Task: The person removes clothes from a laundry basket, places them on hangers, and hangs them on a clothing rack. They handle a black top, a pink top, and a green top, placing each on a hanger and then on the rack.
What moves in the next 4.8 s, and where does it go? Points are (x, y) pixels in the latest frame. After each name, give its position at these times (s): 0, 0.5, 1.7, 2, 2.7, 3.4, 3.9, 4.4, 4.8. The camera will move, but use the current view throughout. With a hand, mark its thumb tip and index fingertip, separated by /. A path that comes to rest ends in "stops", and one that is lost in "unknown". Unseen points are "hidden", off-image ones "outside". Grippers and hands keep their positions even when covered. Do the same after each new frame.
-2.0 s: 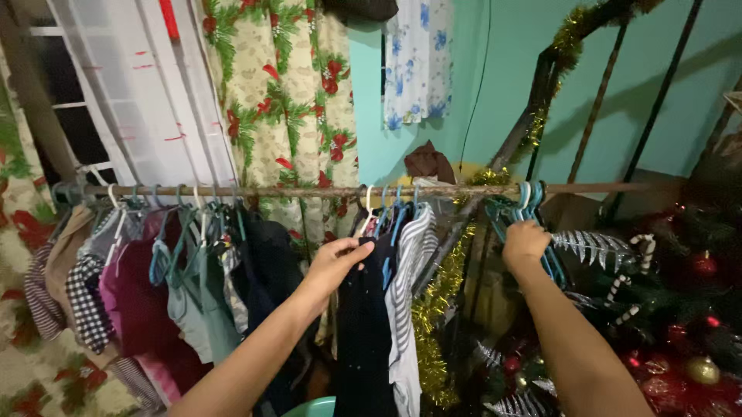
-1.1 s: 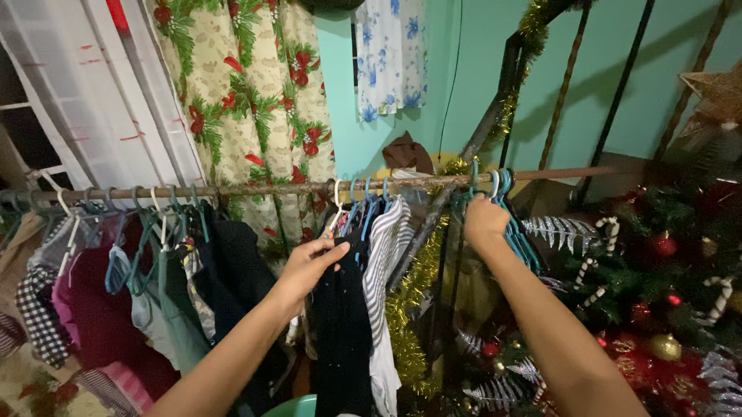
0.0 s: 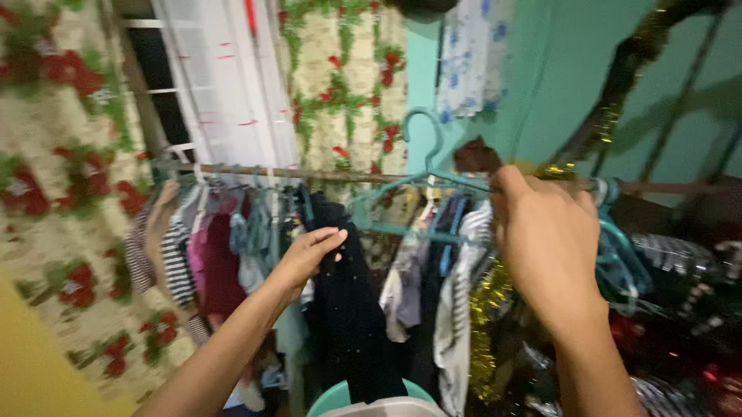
black studded tank top: (354, 319) (270, 343) (258, 344) (256, 351) (274, 348) (257, 350) (286, 339) (284, 330) (285, 332)
teal plastic hanger: (431, 203) (370, 212) (304, 240) (314, 237) (231, 208) (230, 225) (269, 243) (261, 248) (263, 256)
left hand: (344, 234)/(346, 236) (277, 256)/(278, 262) (250, 246)/(257, 231) (250, 230)/(257, 217) (163, 221)/(170, 207) (150, 241)/(161, 226) (172, 253)/(180, 238) (183, 258)/(190, 245) (208, 263)/(212, 250)
right hand: (503, 209)/(504, 190) (407, 201)/(421, 199) (340, 236)/(349, 227) (294, 293)/(301, 284) (336, 333)/(342, 325) (369, 265)/(370, 252) (379, 231)/(379, 226) (360, 221)/(358, 213) (329, 227)/(329, 212)

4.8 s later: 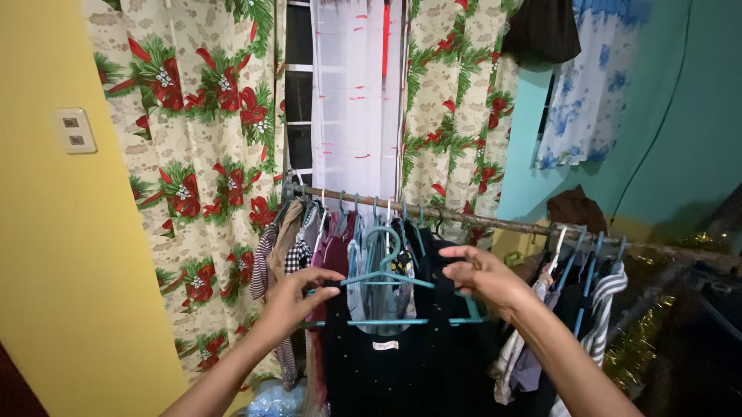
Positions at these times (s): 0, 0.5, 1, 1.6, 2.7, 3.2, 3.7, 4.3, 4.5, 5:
black studded tank top: (400, 376) (384, 363) (399, 375) (406, 381) (398, 358) (410, 358) (366, 373) (393, 372) (390, 377) (405, 383)
teal plastic hanger: (386, 293) (386, 265) (405, 285) (404, 284) (374, 256) (386, 255) (352, 270) (381, 272) (382, 274) (396, 277)
black top on dark hanger: (441, 255) (441, 255) (441, 255) (441, 255) (441, 255) (441, 255) (441, 255) (443, 277) (451, 288) (472, 300)
left hand: (336, 292)/(339, 279) (340, 266)/(343, 253) (343, 290)/(349, 268) (346, 286)/(352, 270) (431, 264)/(425, 266) (409, 285)/(398, 281) (385, 275)/(393, 282) (406, 289)/(414, 300) (410, 289)/(416, 299) (427, 295)/(433, 305)
right hand: (448, 272)/(444, 255) (476, 245)/(482, 239) (502, 303)/(501, 298) (506, 298)/(504, 293) (461, 270)/(461, 269) (472, 275)/(470, 272) (450, 291)/(441, 288) (464, 271)/(468, 274) (486, 281)/(489, 281) (510, 280)/(516, 278)

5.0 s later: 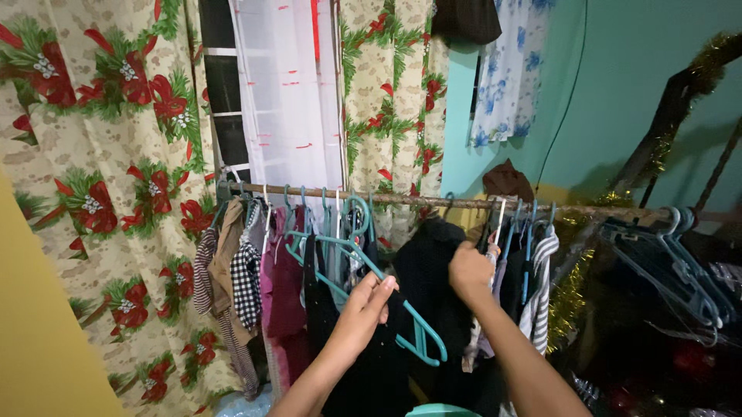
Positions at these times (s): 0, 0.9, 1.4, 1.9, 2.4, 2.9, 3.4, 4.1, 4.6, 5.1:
black studded tank top: (377, 371) (398, 371) (445, 325) (439, 315) (424, 329) (406, 332) (402, 334) (393, 291) stops
teal plastic hanger: (357, 266) (412, 225) (455, 178) (435, 192) (413, 226) (400, 229) (397, 227) (392, 244) stops
black top on dark hanger: (431, 278) (442, 255) stops
left hand: (389, 280)/(396, 290) (448, 245)/(450, 257) (420, 223)/(419, 211) (413, 263)/(403, 253) (414, 305)/(410, 304) (410, 305)/(391, 273) (388, 298)/(382, 283) (404, 389)/(404, 358) outside outside
right hand: (463, 254)/(468, 252) (458, 274)/(454, 253) (482, 208)/(487, 179) (448, 207)/(449, 189) (424, 247)/(429, 235) (399, 251)/(408, 237) (397, 254)/(403, 238) (401, 374)/(404, 363) outside outside

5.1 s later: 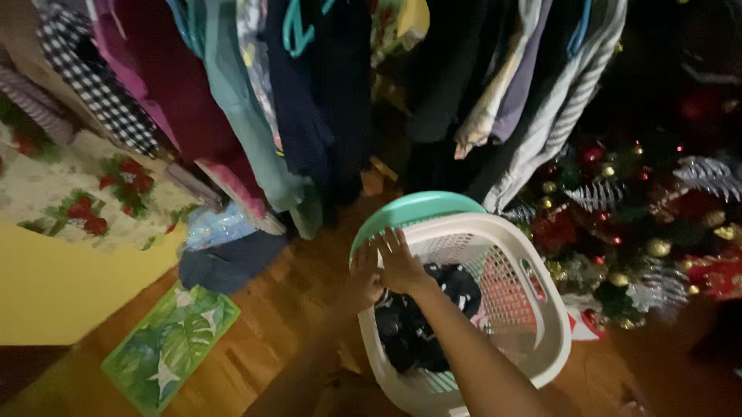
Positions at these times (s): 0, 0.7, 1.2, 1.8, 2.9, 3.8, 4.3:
black studded tank top: (345, 104) (345, 104) (334, 53) (367, 61) (468, 103) stops
teal plastic hanger: (328, 6) (328, 6) outside outside outside stops
navy top on teal hanger: (305, 116) (305, 116) (305, 116) (305, 116) (266, 55) (338, 32) (350, 32)
left hand: (389, 272)/(376, 239) (344, 153)/(367, 133) outside outside outside outside outside
right hand: (372, 273)/(374, 234) (357, 143)/(364, 115) outside outside outside outside outside

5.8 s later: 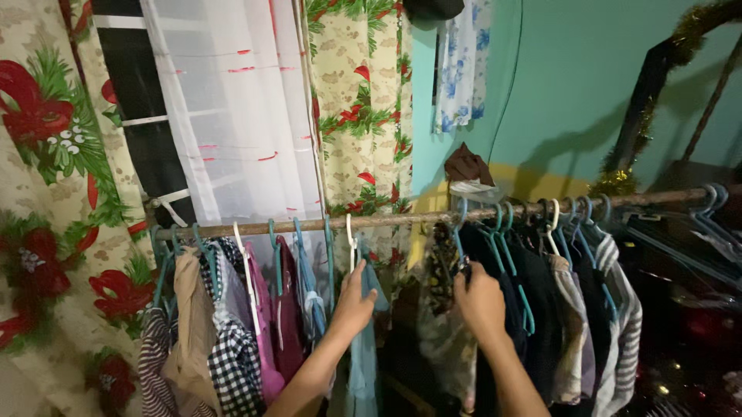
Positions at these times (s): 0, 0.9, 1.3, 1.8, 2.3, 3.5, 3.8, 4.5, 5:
floral garment on blue hanger: (446, 319) (469, 321) (474, 325) (490, 327) (492, 287) (507, 322) stops
green top on white hanger: (363, 347) (399, 361) (434, 357) (458, 353) (466, 350) (465, 376) stops
left hand: (374, 290)/(359, 259) (398, 285)/(387, 256) (438, 281)/(431, 249) (467, 271)/(454, 242) (457, 268)/(454, 255) outside outside outside outside
right hand: (459, 273)/(470, 267) (480, 277)/(490, 275) (478, 277)/(488, 276) (484, 278)/(490, 276) (483, 285)/(494, 271) (624, 213)/(571, 235) (632, 290)/(587, 310) outside outside

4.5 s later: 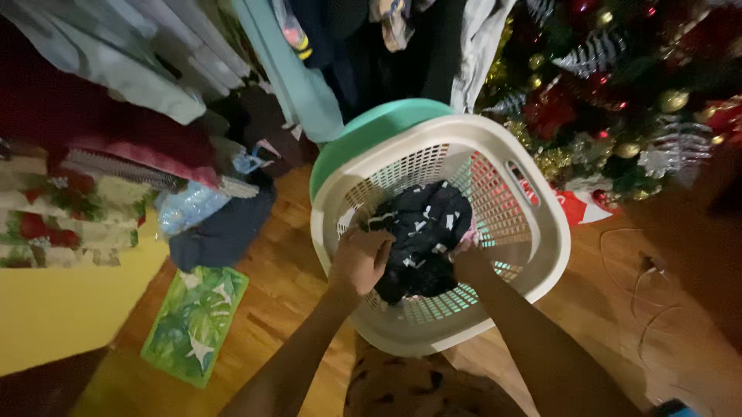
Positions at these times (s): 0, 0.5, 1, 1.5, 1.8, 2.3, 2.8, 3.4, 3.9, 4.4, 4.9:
pink shorts: (467, 241) (462, 231) (423, 237) (379, 306) (331, 325) (265, 293) (272, 340) (408, 193) hidden hidden outside
left hand: (385, 243)/(388, 240) (383, 246)/(385, 240) (448, 226)/(415, 193) (373, 207)/(348, 157) (329, 245)/(305, 184) (324, 259)/(317, 208) (86, 192)/(207, 145) (64, 140)/(180, 100) unknown
right hand: (441, 263)/(453, 264) (438, 254)/(450, 251) (423, 192)/(415, 190) (383, 224)/(395, 155) (348, 210)/(351, 200) (240, 135)/(237, 127) (352, 230)/(352, 198) (371, 159)/(364, 122) (352, 108)/(370, 44) (187, 44)/outside outside

